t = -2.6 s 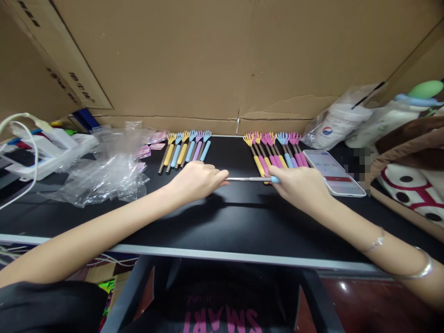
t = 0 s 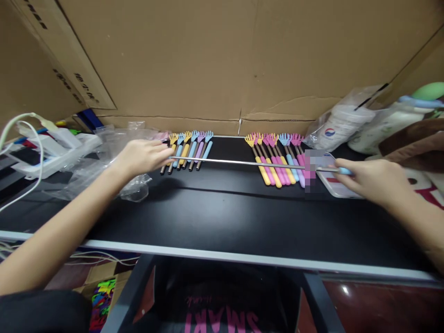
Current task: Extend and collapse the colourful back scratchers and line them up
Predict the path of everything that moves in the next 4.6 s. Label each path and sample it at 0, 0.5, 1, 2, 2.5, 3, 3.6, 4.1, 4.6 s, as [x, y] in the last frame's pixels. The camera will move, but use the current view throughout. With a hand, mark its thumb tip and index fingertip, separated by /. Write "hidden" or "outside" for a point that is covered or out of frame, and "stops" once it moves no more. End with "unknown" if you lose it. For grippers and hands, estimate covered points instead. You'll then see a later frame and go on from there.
blue telescopic back scratcher: [257, 164] [256, 175] [258, 182] [261, 163] [257, 161] [257, 166] [259, 169] [260, 170] [254, 168]
left hand: [175, 159]/[165, 157] [216, 174]/[203, 175] [240, 184]/[227, 183] [156, 159]/[143, 162] [140, 155]/[130, 159] [147, 160]/[141, 160] [148, 163]/[142, 161] [141, 161]/[138, 162] [155, 159]/[149, 158]
right hand: [337, 173]/[338, 169] [295, 179]/[294, 177] [266, 184]/[266, 186] [348, 171]/[363, 177] [362, 174]/[374, 180] [364, 182]/[371, 179] [367, 181]/[374, 178] [372, 183]/[380, 174] [348, 176]/[352, 174]

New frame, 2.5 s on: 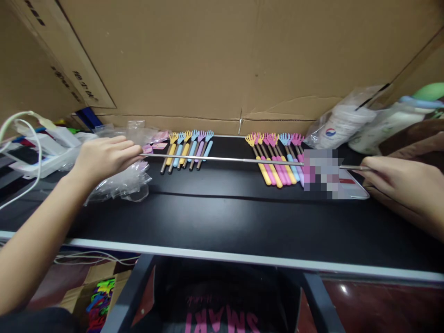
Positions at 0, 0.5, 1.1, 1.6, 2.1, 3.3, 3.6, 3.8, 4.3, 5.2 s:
blue telescopic back scratcher: [258, 161] [258, 166] [260, 169] [260, 170] [255, 168] [253, 171] [259, 160] [262, 158] [264, 160] [262, 190]
left hand: [140, 154]/[129, 158] [147, 159]/[141, 159] [148, 162]/[141, 161] [141, 161]/[138, 161] [155, 158]/[149, 157] [216, 169]/[206, 170] [156, 153]/[153, 154] [149, 148]/[141, 152] [144, 150]/[139, 153] [244, 191]/[231, 188]
right hand: [364, 174]/[375, 181] [364, 182]/[372, 179] [368, 181]/[375, 178] [373, 183]/[381, 174] [349, 176]/[353, 175] [289, 170]/[289, 169] [355, 162]/[367, 167] [366, 165]/[381, 169] [378, 169]/[385, 166] [264, 184]/[263, 186]

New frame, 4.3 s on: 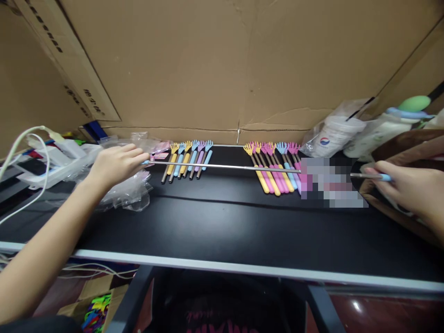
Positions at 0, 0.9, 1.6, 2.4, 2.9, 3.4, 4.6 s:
blue telescopic back scratcher: [261, 168] [260, 197] [259, 175] [261, 172] [256, 174] [250, 174] [253, 186]
left hand: [145, 159]/[140, 163] [242, 199]/[230, 195] [196, 174]/[186, 174] [140, 163]/[133, 167] [142, 166]/[136, 170] [182, 169]/[175, 172] [236, 187]/[225, 186]
right hand: [371, 175]/[378, 172] [262, 191]/[260, 193] [293, 176]/[301, 179] [361, 182]/[374, 180] [359, 186]/[368, 177] [315, 181]/[316, 177] [256, 181]/[260, 185]

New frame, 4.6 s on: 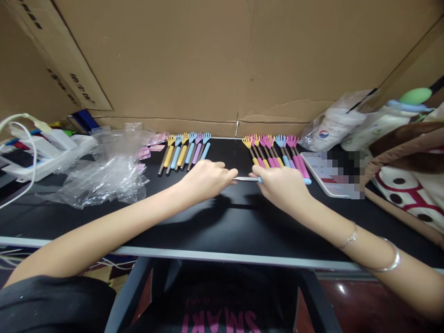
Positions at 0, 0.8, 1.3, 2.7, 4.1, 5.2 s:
blue telescopic back scratcher: [253, 179] [258, 164] [262, 160] [262, 168] [290, 178] [253, 178]
left hand: [235, 180]/[224, 179] [195, 160]/[185, 162] [163, 155]/[150, 156] [155, 161]/[149, 161] [192, 173]/[184, 173] [205, 177]/[193, 177]
right hand: [255, 174]/[259, 178] [295, 164]/[302, 168] [341, 164]/[359, 169] [360, 174]/[373, 179] [295, 173]/[301, 174] [306, 180]/[307, 180]

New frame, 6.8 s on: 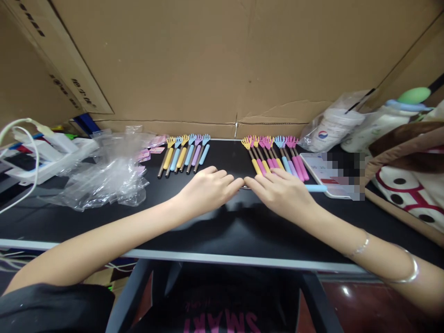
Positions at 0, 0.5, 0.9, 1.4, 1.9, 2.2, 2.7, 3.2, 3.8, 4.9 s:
blue telescopic back scratcher: [262, 187] [262, 173] [259, 167] [260, 164] [253, 164] [254, 173] [250, 182] [254, 190] [237, 191] [240, 177]
left hand: [235, 186]/[230, 187] [193, 168]/[186, 169] [151, 161]/[148, 161] [139, 153]/[134, 156] [142, 158]/[135, 157] [193, 169]/[185, 169] [216, 180]/[204, 181] [237, 189]/[227, 186] [227, 182]/[227, 179] [225, 187]/[227, 165]
right hand: [256, 182]/[251, 182] [300, 170]/[303, 176] unknown

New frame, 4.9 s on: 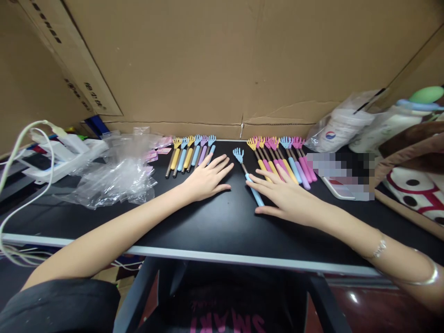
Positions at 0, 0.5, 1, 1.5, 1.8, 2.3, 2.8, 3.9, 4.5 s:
blue telescopic back scratcher: [248, 178] [252, 161] stops
blue back scratcher with bare metal shaft: [208, 151] [208, 151] [208, 151] [208, 151] [208, 151] [208, 151] [213, 152] [239, 199] [241, 203]
light blue handle sleeve: [212, 152] [212, 152] [212, 152] [212, 152] [212, 152] [212, 152] [213, 156] [247, 181] [247, 185]
left hand: [231, 188]/[234, 166] [230, 186]/[231, 168] [229, 186]/[231, 168] [228, 185]/[232, 170] [225, 181]/[227, 167] [210, 168]/[210, 155] [212, 168]/[213, 156] [237, 194]/[238, 196] [239, 205]/[236, 199]
right hand: [254, 211]/[245, 184] [252, 184]/[249, 165] [253, 183]/[250, 163] [245, 210]/[236, 201] [249, 207]/[238, 200] [250, 206]/[239, 200] [251, 205]/[239, 200] [252, 192]/[245, 186] [257, 194]/[257, 194]

